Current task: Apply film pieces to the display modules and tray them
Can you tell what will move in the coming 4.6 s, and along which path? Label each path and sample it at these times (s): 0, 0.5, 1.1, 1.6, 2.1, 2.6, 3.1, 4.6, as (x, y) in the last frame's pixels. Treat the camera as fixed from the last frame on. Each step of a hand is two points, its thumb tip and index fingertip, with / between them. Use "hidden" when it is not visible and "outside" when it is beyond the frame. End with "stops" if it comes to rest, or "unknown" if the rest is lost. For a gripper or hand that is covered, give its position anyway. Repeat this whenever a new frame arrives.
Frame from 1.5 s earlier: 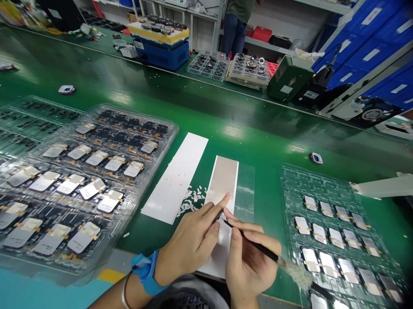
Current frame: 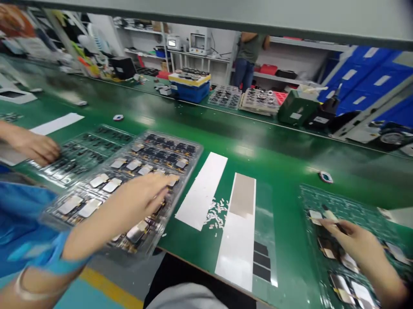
black tweezers with wrapped handle: (336, 221) (332, 237) (324, 266) (310, 260) (309, 260) (307, 246) (297, 246) (286, 241)
small display module: (182, 163) (182, 159) (195, 204) (267, 268) (265, 265) (254, 224) (241, 216) (240, 213)
left hand: (168, 192)/(179, 178) (181, 163)/(183, 162) (198, 207)/(202, 206) (267, 274)/(274, 273) (265, 270)/(273, 266) (251, 229)/(248, 233) (245, 217)/(252, 215) (240, 218)/(250, 200)

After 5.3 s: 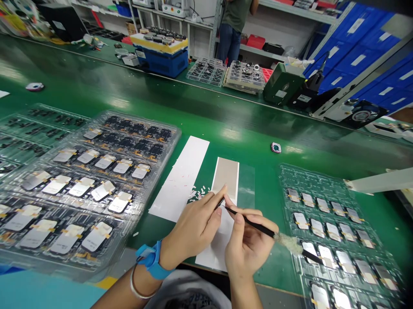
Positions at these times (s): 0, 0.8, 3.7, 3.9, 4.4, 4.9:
black tweezers with wrapped handle: (266, 231) (281, 228) (329, 259) (285, 223) (291, 230) (286, 234)
small display module: (219, 203) (217, 206) (341, 191) stops
small display module: (93, 133) (93, 133) (190, 255) (222, 243) (220, 231) (227, 242)
left hand: (220, 208)/(231, 187) (220, 209)/(231, 186) (192, 264)/(204, 261) (220, 247)/(231, 239) (227, 232)/(234, 234) (225, 243)/(222, 244)
right hand: (239, 215)/(248, 219) (260, 216)/(254, 212) (320, 249)/(307, 251) (261, 217)/(266, 217) (262, 220)/(269, 220) (261, 221)/(267, 222)

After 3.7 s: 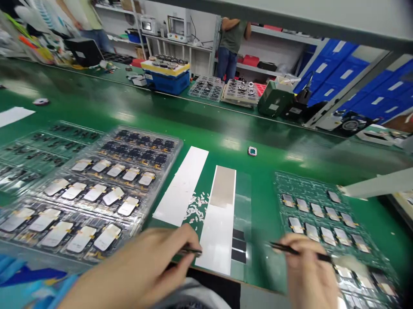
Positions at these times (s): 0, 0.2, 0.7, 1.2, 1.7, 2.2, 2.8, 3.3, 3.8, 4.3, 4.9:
black tweezers with wrapped handle: (313, 255) (276, 224) (282, 232) (278, 235) (277, 225) (280, 244) (279, 243) (294, 246) (280, 240) (270, 241) (267, 237)
small display module: (190, 251) (220, 241) (218, 228) (220, 236) (227, 234) hidden hidden hidden (228, 224) (223, 215) (222, 209)
left hand: (192, 257)/(201, 254) (217, 246)/(227, 239) (224, 233)/(230, 235) (222, 244)/(219, 244) (228, 241)/(232, 240) (236, 258)/(244, 255) (237, 256)/(246, 253) (237, 250)/(241, 256) (226, 225)/(228, 230) (223, 218)/(234, 204) (224, 218)/(233, 195)
right hand: (305, 245)/(295, 249) (255, 220)/(259, 220) (257, 223)/(263, 223) (255, 224)/(261, 225) (257, 222)/(264, 221) (258, 240)/(261, 238) (258, 240)/(262, 237) (272, 239)/(280, 241) (257, 230)/(265, 234) (246, 228)/(254, 231) (241, 225)/(251, 226)

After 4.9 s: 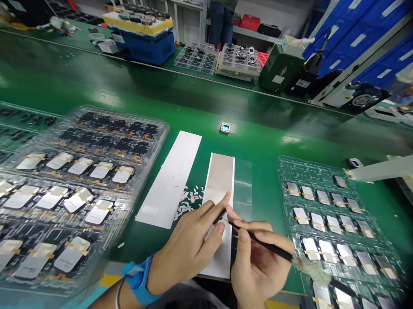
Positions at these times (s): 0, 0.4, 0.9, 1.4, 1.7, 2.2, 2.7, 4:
black tweezers with wrapped handle: (281, 251) (281, 250) (281, 249) (280, 249) (279, 252) (276, 253) (299, 253) hidden
small display module: (219, 216) (220, 217) (220, 215) (219, 215) (219, 215) (219, 216) (217, 221) (343, 180)
left hand: (222, 221)/(233, 191) (222, 221)/(232, 191) (221, 219)/(232, 190) (220, 220)/(232, 192) (220, 218)/(233, 192) (220, 221)/(232, 192) (219, 221)/(231, 198) (211, 219)/(214, 215)
right hand: (244, 231)/(259, 237) (244, 228)/(258, 236) (245, 229)/(257, 236) (243, 228)/(256, 234) (242, 231)/(257, 237) (239, 231)/(253, 238) (270, 236)/(259, 233) (338, 195)/(324, 183)

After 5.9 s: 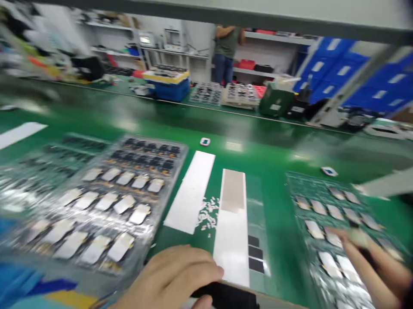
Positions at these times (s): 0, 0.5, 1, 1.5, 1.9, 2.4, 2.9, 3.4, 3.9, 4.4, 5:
black tweezers with wrapped handle: hidden hidden hidden (296, 238) (293, 235) (297, 242) (309, 251) (300, 252) (283, 246) (280, 243) (279, 242)
small display module: (92, 174) (87, 174) (89, 173) (116, 195) (244, 265) (257, 256) (251, 245) (239, 232) (232, 222) (231, 218) (231, 218)

